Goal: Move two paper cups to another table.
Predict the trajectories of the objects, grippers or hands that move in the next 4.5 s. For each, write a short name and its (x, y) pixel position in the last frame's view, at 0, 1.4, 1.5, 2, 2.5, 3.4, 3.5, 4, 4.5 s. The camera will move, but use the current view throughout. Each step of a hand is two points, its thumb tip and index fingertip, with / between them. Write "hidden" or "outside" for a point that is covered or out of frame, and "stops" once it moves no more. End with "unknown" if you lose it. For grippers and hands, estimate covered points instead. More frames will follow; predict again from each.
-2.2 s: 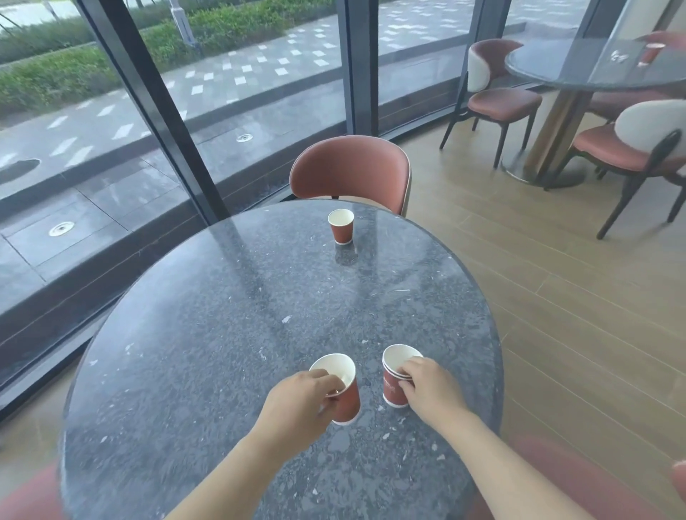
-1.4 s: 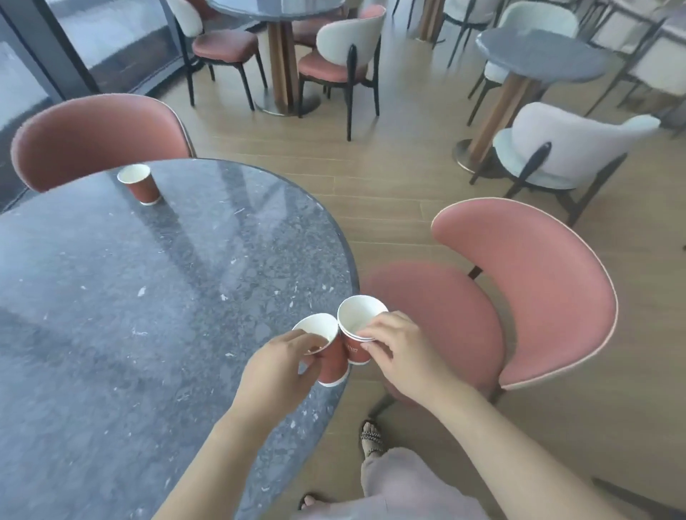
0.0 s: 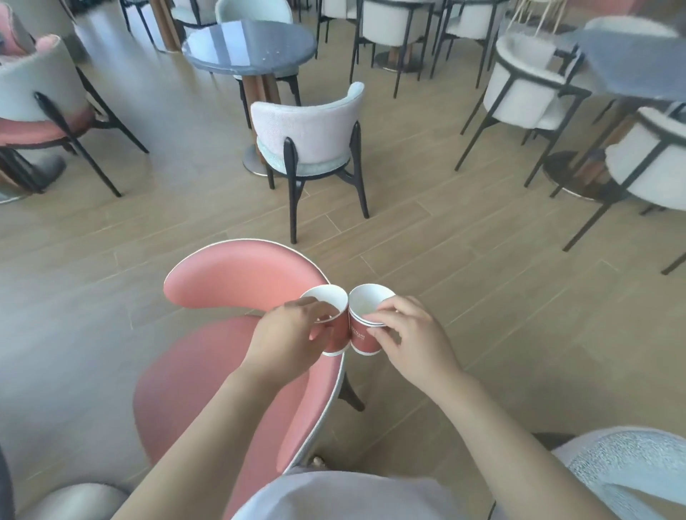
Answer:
red paper cup: (329, 316) (319, 139) (300, 129) (202, 79) (114, 57) outside outside outside outside
stack of red paper cups: (368, 317) (335, 135) (317, 126) (222, 81) (132, 64) outside outside outside outside
left hand: (324, 327)/(332, 320) (318, 157)/(320, 152) (301, 148)/(302, 142) (207, 103)/(212, 96) (126, 81)/(125, 75) outside outside outside outside
right hand: (374, 330)/(367, 323) (340, 149)/(334, 147) (323, 139)/(317, 137) (231, 94)/(225, 92) (142, 74)/(137, 71) outside outside outside outside

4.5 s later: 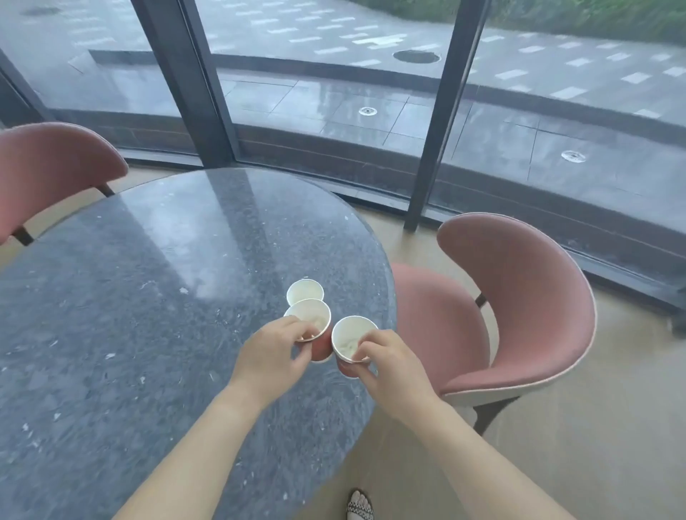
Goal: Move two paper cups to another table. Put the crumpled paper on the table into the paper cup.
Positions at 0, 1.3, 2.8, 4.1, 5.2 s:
red paper cup: (312, 327) (277, 350) (255, 376) stops
stack of red paper cups: (353, 344) (316, 345) (302, 378) stops
left hand: (305, 346)/(316, 337) (279, 368)/(290, 360) outside outside outside
right hand: (351, 362)/(359, 363) (317, 358)/(322, 355) outside outside outside

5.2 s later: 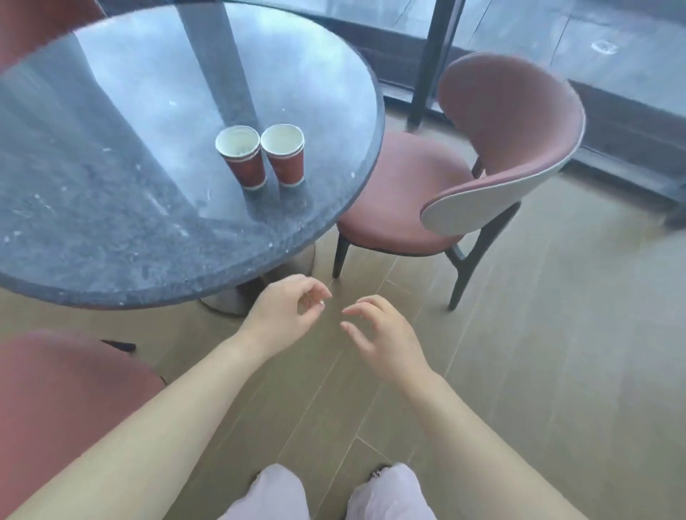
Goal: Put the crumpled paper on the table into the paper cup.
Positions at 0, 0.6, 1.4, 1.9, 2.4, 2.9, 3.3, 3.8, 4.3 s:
red paper cup: (241, 150) (241, 150) (252, 143) (382, 111) outside outside outside hidden hidden
stack of red paper cups: (285, 153) (285, 153) (293, 149) (414, 135) outside outside outside hidden hidden
red paper cup: (248, 170) hidden hidden (375, 156) (628, 257) outside outside outside outside
tiny paper scrap: (322, 303) (265, 140) hidden hidden hidden hidden hidden hidden hidden
left hand: (318, 308)/(327, 303) (258, 148)/(262, 143) (257, 153)/(259, 151) (372, 110)/(385, 109) (675, 215)/outside outside outside unknown
right hand: (344, 324)/(343, 316) (298, 157)/(299, 152) (299, 149)/(296, 151) (409, 136)/(408, 138) outside outside outside unknown

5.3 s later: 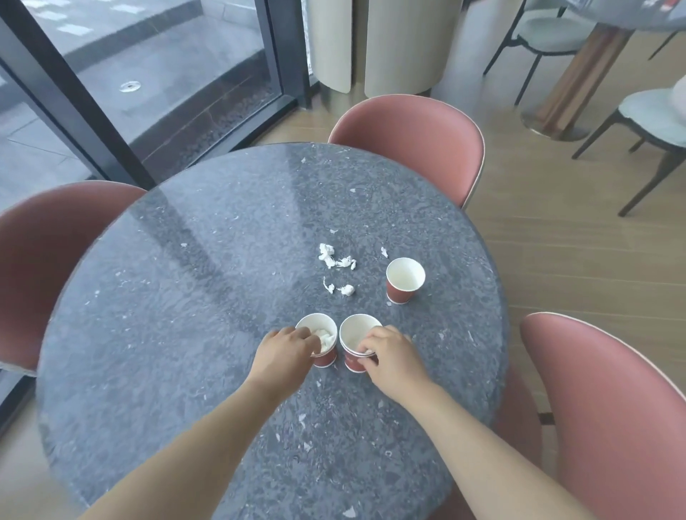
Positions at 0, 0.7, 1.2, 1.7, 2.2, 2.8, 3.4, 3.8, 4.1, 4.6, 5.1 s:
thin crumpled paper scrap: (328, 286) (328, 286) (328, 286) (323, 275) (326, 266) (318, 281) hidden hidden hidden hidden hidden
small crumpled paper ball: (346, 289) (346, 289) (346, 288) (349, 274) (350, 278) (353, 278) (374, 337) hidden hidden hidden hidden
large crumpled paper piece: (327, 255) (327, 255) (327, 255) (327, 255) (332, 260) (314, 280) (348, 328) hidden hidden hidden hidden
twisted crumpled paper piece: (346, 263) (346, 263) (346, 263) (346, 263) (341, 270) (339, 270) (366, 330) hidden hidden hidden hidden
left hand: (313, 350)/(316, 345) (306, 309)/(302, 302) (323, 282)/(325, 271) (325, 272)/(328, 272) (331, 267)/(333, 266) (324, 283)/(325, 278) (351, 335)/(354, 306) (344, 332)/(354, 307) (342, 302)/(346, 284) (345, 268)/(345, 250) (341, 270)/(339, 248)
right hand: (361, 355)/(358, 351) (341, 312)/(341, 306) (342, 284)/(340, 274) (342, 272)/(342, 264) (344, 270)/(341, 264) (340, 271)/(339, 266) (365, 334)/(358, 317) (371, 327)/(363, 311) (363, 295)/(359, 280) (380, 235)/(380, 226) (381, 254)/(372, 250)

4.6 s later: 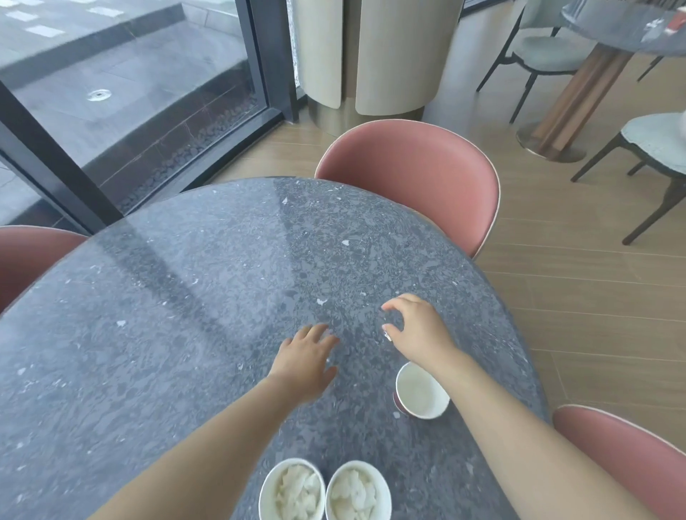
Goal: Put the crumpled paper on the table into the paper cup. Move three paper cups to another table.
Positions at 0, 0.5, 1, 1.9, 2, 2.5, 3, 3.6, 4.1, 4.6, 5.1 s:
red paper cup: (293, 491) (293, 491) (293, 491) (293, 491) (292, 507) (332, 456) (358, 460) (350, 450) (348, 459) outside hidden
stack of red paper cups: (358, 493) (358, 493) (358, 493) (349, 498) (349, 499) (403, 419) (439, 375) (410, 365) (406, 404) outside hidden
red paper cup: hidden hidden hidden hidden hidden (336, 500) (361, 504) (356, 489) (356, 501) outside hidden
red paper cup: (420, 390) (420, 390) (420, 390) (420, 390) (420, 390) (420, 390) (420, 390) (420, 390) (401, 440) outside hidden
small white paper scrap: (388, 337) (378, 334) (350, 374) hidden hidden hidden hidden hidden hidden hidden hidden
left hand: (337, 364)/(336, 334) (332, 362)/(329, 328) (310, 407)/(309, 375) outside/(297, 474) outside/(295, 490) (322, 480)/(330, 459) (347, 480)/(358, 466) (343, 468)/(353, 450) (339, 478)/(352, 459) outside unknown
right hand: (385, 323)/(383, 308) (384, 337)/(372, 329) (355, 374)/(342, 374) outside outside (421, 465)/(417, 460) (463, 418)/(446, 407) (432, 395)/(414, 380) (414, 440)/(403, 409) outside unknown

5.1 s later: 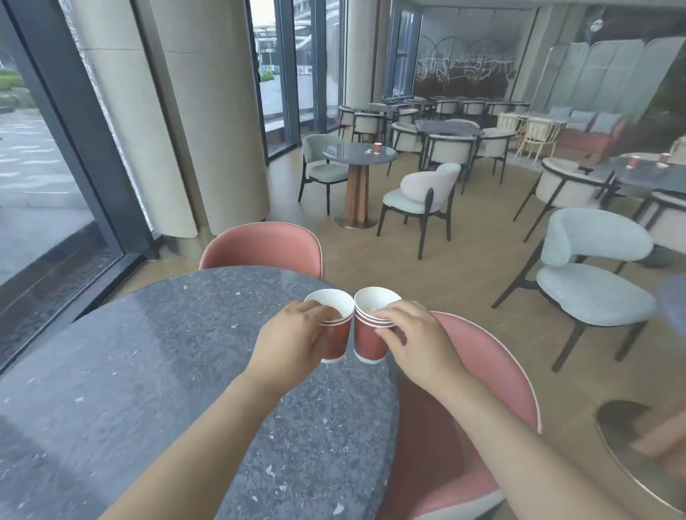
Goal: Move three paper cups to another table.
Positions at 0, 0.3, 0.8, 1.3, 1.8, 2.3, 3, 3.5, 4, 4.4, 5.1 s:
red paper cup: (332, 316) (419, 324) outside outside outside outside (634, 196) (535, 171) (492, 152) (459, 146) (402, 132)
stack of red paper cups: (374, 314) (463, 329) outside outside outside outside (652, 202) (547, 174) (500, 155) (467, 147) (408, 135)
red paper cup: (334, 342) (419, 351) outside outside outside outside (638, 206) (537, 177) (494, 157) (462, 150) (404, 135)
red paper cup: (371, 342) (461, 359) outside outside outside outside (663, 202) (553, 172) (504, 153) (472, 144) (411, 132)
left hand: (326, 323)/(337, 317) (408, 331)/(420, 326) outside outside outside outside (631, 203)/(637, 201) (534, 173)/(537, 173) (492, 154)/(493, 153) (459, 149)/(460, 148) (404, 133)/(402, 135)
right hand: (380, 331)/(374, 318) (467, 349)/(461, 335) outside outside outside outside (657, 211)/(653, 205) (549, 179)/(547, 175) (504, 159)/(502, 156) (470, 151)/(469, 149) (410, 138)/(409, 136)

